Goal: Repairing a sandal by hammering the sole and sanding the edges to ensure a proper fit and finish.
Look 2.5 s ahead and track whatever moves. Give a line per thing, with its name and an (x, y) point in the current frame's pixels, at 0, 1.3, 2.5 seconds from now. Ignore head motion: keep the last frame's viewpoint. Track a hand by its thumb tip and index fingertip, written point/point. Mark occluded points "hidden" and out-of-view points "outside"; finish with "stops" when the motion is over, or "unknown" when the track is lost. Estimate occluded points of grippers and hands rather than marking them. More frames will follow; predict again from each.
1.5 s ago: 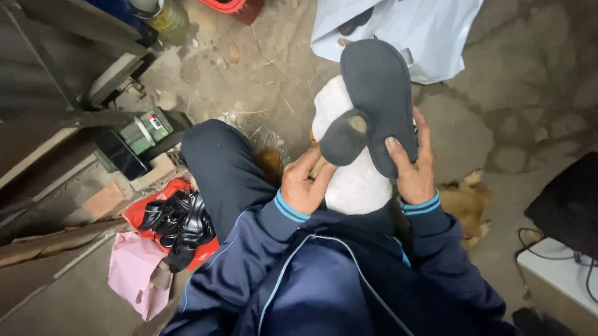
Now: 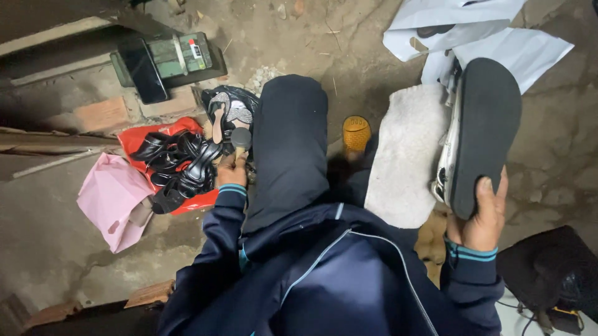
black-soled sandal with white straps: (481, 135) (445, 131) (477, 136)
left hand: (242, 155)/(241, 154) (236, 164)/(233, 156) (287, 109)/(282, 91)
right hand: (485, 180)/(497, 158) (457, 173)/(489, 152) (421, 187)/(423, 167)

